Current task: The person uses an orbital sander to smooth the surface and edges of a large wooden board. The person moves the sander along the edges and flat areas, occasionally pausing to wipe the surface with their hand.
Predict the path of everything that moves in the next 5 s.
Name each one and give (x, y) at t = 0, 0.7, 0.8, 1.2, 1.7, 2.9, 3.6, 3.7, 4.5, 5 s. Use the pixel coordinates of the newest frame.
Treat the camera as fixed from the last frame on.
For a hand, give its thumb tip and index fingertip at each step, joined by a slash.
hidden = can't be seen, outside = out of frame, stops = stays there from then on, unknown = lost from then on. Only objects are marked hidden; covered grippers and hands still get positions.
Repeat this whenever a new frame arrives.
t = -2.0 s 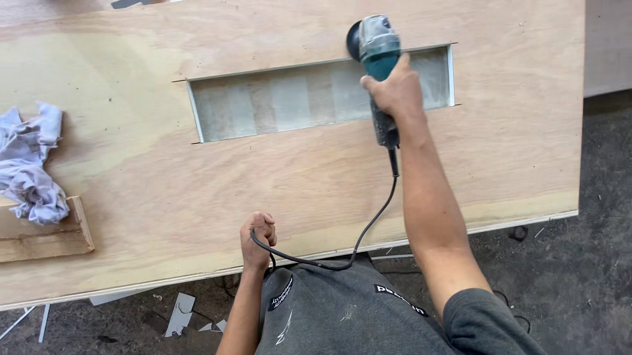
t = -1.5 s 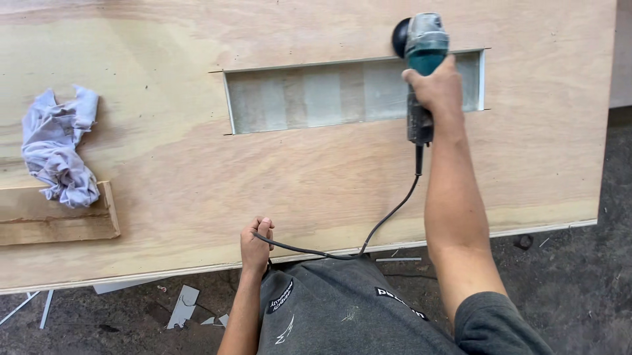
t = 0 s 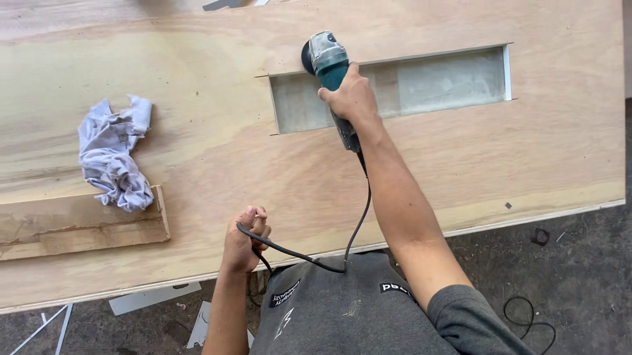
teal and grey electric sander: (333, 77) (327, 76) (308, 78) (278, 80) (278, 101) (292, 155) (271, 80) (274, 76) (287, 153) (346, 150)
black power cord: (334, 269) (320, 269) (319, 268) (302, 272) (302, 275) (299, 261) (296, 263) (296, 261) (300, 264) (313, 274)
left hand: (253, 207)/(262, 218) (253, 206)/(263, 218) (248, 207)/(258, 219) (228, 211)/(240, 222) (225, 221)/(238, 230) (229, 230)/(245, 239) (223, 218)/(238, 228) (224, 217)/(238, 227) (229, 229)/(245, 237) (238, 241)/(254, 250)
right hand: (321, 91)/(348, 73) (311, 88)/(339, 74) (295, 93)/(322, 74) (267, 94)/(293, 77) (268, 116)/(293, 97) (283, 172)/(306, 145) (261, 96)/(287, 77) (264, 90)/(287, 70) (277, 171)/(300, 145) (331, 163)/(361, 144)

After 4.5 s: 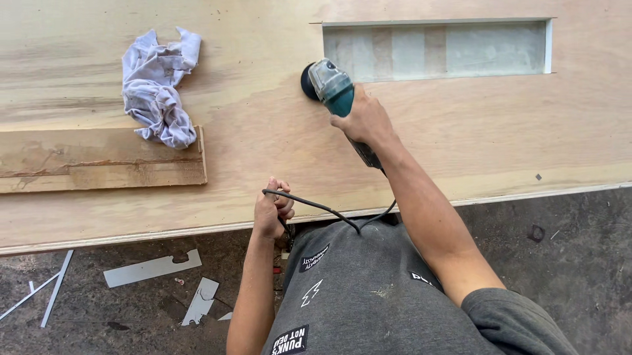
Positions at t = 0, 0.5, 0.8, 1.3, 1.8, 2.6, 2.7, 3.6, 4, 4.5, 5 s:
teal and grey electric sander: (340, 102) (395, 106) (346, 113) (504, 105) (590, 92) (573, 21) (559, 26) (367, 19) (342, 26) (352, 88) (430, 102)
black power cord: (342, 217) (353, 229) (361, 216) (418, 232) (484, 232) (513, 193) (508, 203) (394, 226) (383, 226) (391, 238) (416, 237)
left hand: (272, 178)/(287, 188) (279, 191)/(295, 201) (298, 177)/(309, 191) (326, 190)/(341, 200) (409, 177)/(420, 190) (424, 159)/(432, 171) (420, 162)/(430, 173) (303, 202)/(325, 205) (296, 191)/(318, 194) (305, 205)/(331, 207) (336, 200)/(358, 206)
right hand: (330, 118)/(352, 96) (380, 117)/(409, 102) (335, 129)/(360, 111) (490, 112)/(517, 100) (577, 96)/(597, 93) (560, 27)/(581, 19) (545, 33)/(567, 25) (360, 34)/(380, 15) (336, 43)/(356, 23) (348, 108)/(363, 83) (422, 118)/(443, 99)

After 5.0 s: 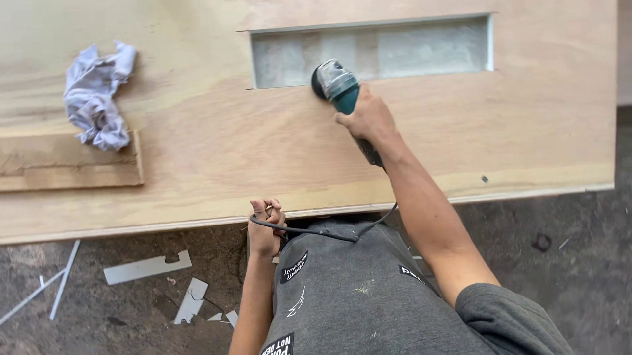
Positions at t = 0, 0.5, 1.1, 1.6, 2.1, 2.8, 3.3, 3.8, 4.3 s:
teal and grey electric sander: (345, 101) (477, 105) (528, 63) (512, 16) (423, 24) (315, 24) (269, 26) (255, 42) (263, 101)
black power cord: (336, 237) (385, 239) (423, 219) (433, 192) (403, 214) (326, 226) (306, 225) (310, 222) (316, 236)
left hand: (251, 198)/(277, 205) (305, 171)/(327, 186) (341, 160)/(356, 176) (334, 160)/(351, 173) (311, 176)/(331, 186) (235, 201)/(260, 206) (218, 188)/(244, 195) (220, 198)/(247, 202) (227, 211)/(254, 213)
right hand: (336, 116)/(360, 97) (464, 111)/(491, 104) (513, 68)/(537, 65) (498, 23)/(523, 14) (410, 36)/(437, 19) (305, 38)/(329, 20) (263, 42)/(284, 24) (252, 59)/(268, 37) (261, 120)/(276, 96)

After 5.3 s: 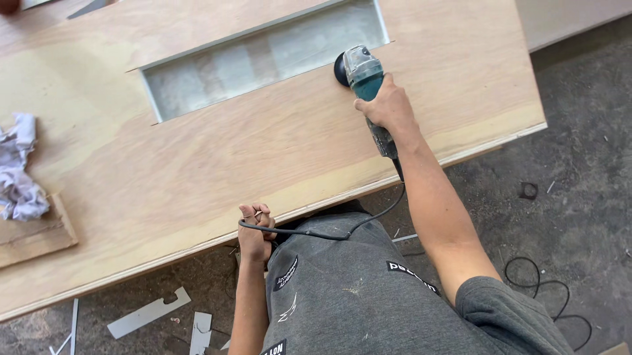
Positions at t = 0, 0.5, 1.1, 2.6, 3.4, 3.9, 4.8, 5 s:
teal and grey electric sander: (368, 89) (420, 49) outside (326, 101) (166, 151) (131, 110) (145, 69) (161, 59)
black power cord: (336, 238) (360, 226) (368, 188) (327, 254) (182, 278) (169, 276) (187, 250) (201, 243)
left hand: (240, 203)/(267, 210) (259, 193)/(283, 201) (264, 180)/(287, 188) (232, 216)/(256, 225) (110, 245)/(121, 253) (103, 230)/(114, 240) (113, 223)/(125, 232) (122, 227)/(134, 236)
right hand: (358, 102)/(383, 84) (405, 59)/(432, 47) (385, 3)/outside (315, 114)/(340, 97) (158, 167)/(183, 141) (123, 127)/(148, 106) (136, 85)/(161, 63) (151, 76)/(178, 54)

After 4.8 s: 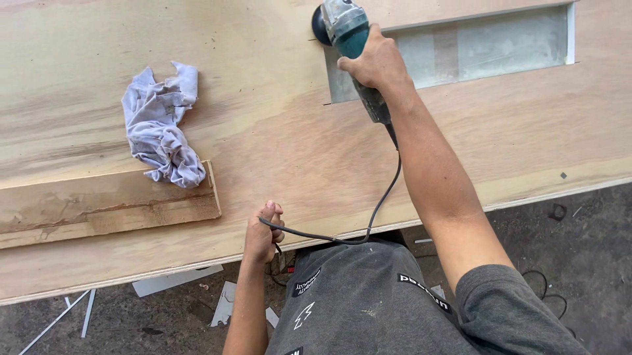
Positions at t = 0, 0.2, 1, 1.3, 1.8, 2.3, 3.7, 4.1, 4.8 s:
teal and grey electric sander: (353, 46) (374, 39) (546, 10) (617, 3) (628, 23) (618, 44) (479, 117) (380, 129) (446, 153)
black power cord: (351, 243) (361, 236) (474, 204) (505, 190) (524, 197) (526, 210) (463, 269) (400, 271) (402, 269)
left hand: (271, 203)/(279, 213) (278, 208)/(289, 219) (382, 187)/(392, 196) (413, 172)/(421, 183) (441, 160)/(445, 172) (436, 184)/(441, 194) (381, 229)/(392, 237) (330, 239)/(338, 248) (333, 227)/(340, 237)
right hand: (340, 62)/(368, 42) (361, 56)/(388, 36) (534, 26)/(556, 11) (600, 15)/(624, 1) (612, 35)/outside (605, 53)/(626, 41) (471, 131)/(493, 109) (370, 146)/(394, 124) (425, 172)/(457, 152)

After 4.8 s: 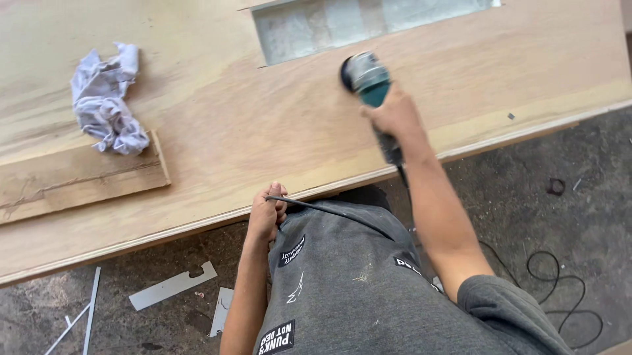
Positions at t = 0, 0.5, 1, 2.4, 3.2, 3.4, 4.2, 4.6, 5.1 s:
teal and grey electric sander: (374, 95) (552, 77) outside outside outside outside outside outside outside
black power cord: (351, 218) (442, 208) (510, 209) (588, 202) (587, 193) (589, 195) (579, 195) (575, 195) (567, 197)
left hand: (277, 182)/(286, 192) (350, 170)/(355, 179) (427, 171)/(431, 176) (526, 183)/(527, 189) (529, 176)/(530, 183) (530, 174)/(531, 181) (519, 172)/(521, 180) (516, 171)/(518, 179) (509, 176)/(506, 181)
right hand: (356, 115)/(388, 94) (537, 83)/(561, 77) outside outside outside outside outside (630, 128)/outside (622, 128)/(631, 113)

